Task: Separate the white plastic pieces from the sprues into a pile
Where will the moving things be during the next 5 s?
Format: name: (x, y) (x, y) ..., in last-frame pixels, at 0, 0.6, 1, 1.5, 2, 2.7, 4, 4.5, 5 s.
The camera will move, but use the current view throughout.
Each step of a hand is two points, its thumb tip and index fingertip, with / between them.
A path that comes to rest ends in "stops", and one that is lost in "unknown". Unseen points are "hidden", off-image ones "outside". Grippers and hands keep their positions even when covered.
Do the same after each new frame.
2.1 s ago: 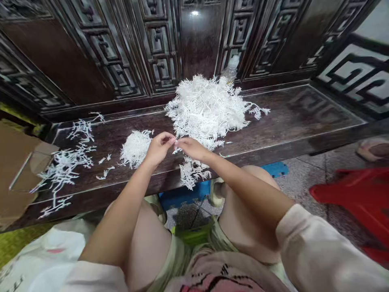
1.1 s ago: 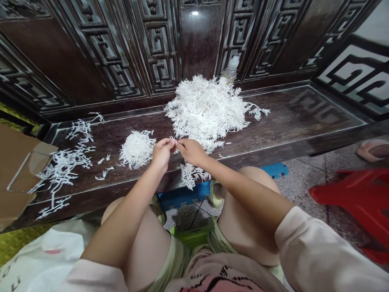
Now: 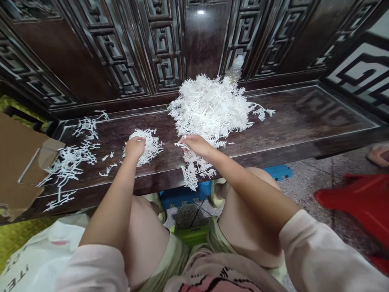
left hand: (149, 139)/(148, 141) (188, 150)/(186, 148) (177, 143)/(180, 146) (180, 144)/(181, 147) (176, 141)/(176, 146) (145, 145)/(142, 144) (141, 140)/(142, 144) (152, 137)/(144, 143) (183, 147)/(183, 149)
right hand: (181, 140)/(182, 146) (185, 130)/(185, 134) (179, 140)/(178, 140) (181, 144)/(184, 147) (180, 146)/(182, 147) (180, 148)/(182, 149) (189, 149)/(191, 148) (184, 148)/(186, 148) (185, 145)/(185, 146)

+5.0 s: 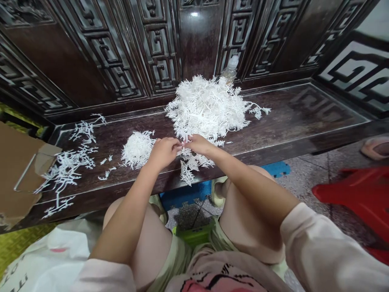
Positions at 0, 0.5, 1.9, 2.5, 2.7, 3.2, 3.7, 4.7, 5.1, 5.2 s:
white branched plastic sprue: (193, 162) (192, 163) (191, 162) (193, 162) (193, 162) (194, 164) (201, 158) (198, 163) (204, 151) (202, 155)
left hand: (182, 147)/(181, 149) (182, 149)/(180, 155) (172, 144)/(169, 151) (183, 154)/(178, 158) (182, 153)/(180, 158) (184, 155)/(182, 162) (151, 148)/(149, 151) (182, 153)/(178, 156) (170, 153)/(167, 155) (155, 147)/(151, 145)
right hand: (184, 146)/(184, 147) (185, 148)/(184, 147) (180, 148)/(181, 146) (181, 148)/(182, 149) (182, 149)/(183, 151) (192, 140)/(192, 142) (186, 141)/(190, 140) (182, 146)/(184, 147) (195, 132)/(198, 133) (188, 136)/(192, 137)

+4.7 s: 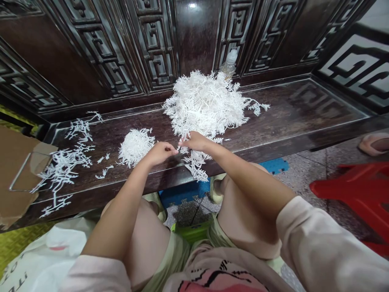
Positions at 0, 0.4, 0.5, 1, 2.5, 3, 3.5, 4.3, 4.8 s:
white branched plastic sprue: (195, 161) (202, 148) (200, 152) (193, 160) (199, 157) (195, 159) stops
left hand: (179, 151)/(176, 154) (167, 151)/(164, 153) (152, 145)/(148, 142) (182, 151)/(182, 149) (163, 133)/(164, 143) (150, 141)/(145, 142) (182, 145)/(178, 145) (182, 145)/(182, 143) (183, 144)/(182, 148)
right hand: (179, 144)/(182, 145) (193, 129)/(196, 130) (186, 133)/(189, 135) (177, 140)/(178, 140) (184, 136)/(187, 137) (179, 139)/(182, 140) (180, 140)/(181, 141) (183, 138)/(183, 139) (186, 135)/(187, 135)

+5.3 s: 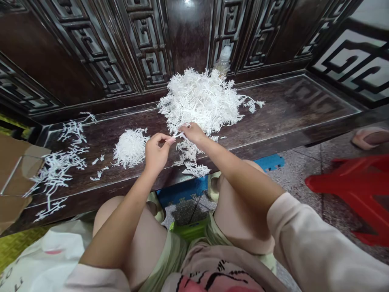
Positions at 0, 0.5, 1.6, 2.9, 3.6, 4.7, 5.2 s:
white branched plastic sprue: (190, 156) (184, 163) (184, 159) (181, 162) (177, 152) (181, 159) (178, 159)
left hand: (173, 139)/(172, 141) (166, 136)/(165, 140) (122, 149)/(122, 152) (173, 144)/(170, 149) (149, 136)/(147, 145) (171, 148)/(167, 154) (177, 145)/(172, 151)
right hand: (179, 129)/(180, 131) (167, 143)/(169, 144) (176, 142)/(177, 146) (173, 142)/(175, 147) (173, 129)/(175, 133) (170, 144)/(171, 146) (177, 138)/(176, 138)

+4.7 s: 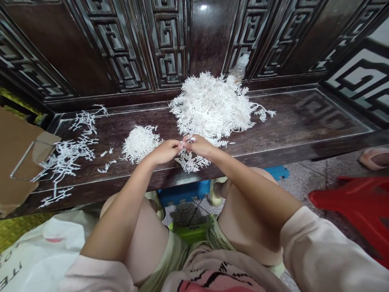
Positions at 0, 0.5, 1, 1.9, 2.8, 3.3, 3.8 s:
white branched plastic sprue: (192, 160) (190, 160) (191, 156) (194, 166) (174, 152) (181, 150) (183, 153)
left hand: (183, 148)/(179, 153) (191, 146)/(185, 151) (147, 139)/(142, 142) (193, 151)/(192, 154) (170, 132)/(173, 136) (175, 141)/(177, 139) (183, 144)/(182, 133)
right hand: (182, 144)/(183, 146) (190, 138)/(188, 139) (186, 135)/(185, 136) (193, 121)/(185, 122) (178, 141)/(179, 142) (182, 138)/(183, 141) (185, 141)/(184, 144)

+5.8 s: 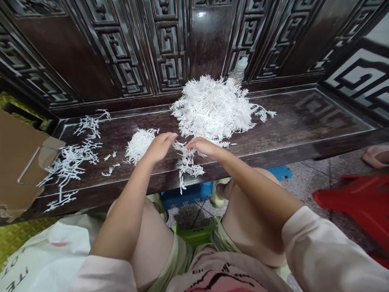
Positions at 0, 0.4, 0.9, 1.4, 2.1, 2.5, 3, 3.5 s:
white branched plastic sprue: hidden (191, 166) (200, 151) (193, 157) (196, 158) (194, 155) (195, 158) (196, 159)
left hand: (174, 136)/(177, 139) (181, 145)/(176, 152) (152, 131)/(154, 138) (158, 139)/(155, 136) (180, 142)/(178, 148) (139, 135)/(139, 137) (180, 143)/(180, 138) (176, 133)/(176, 138)

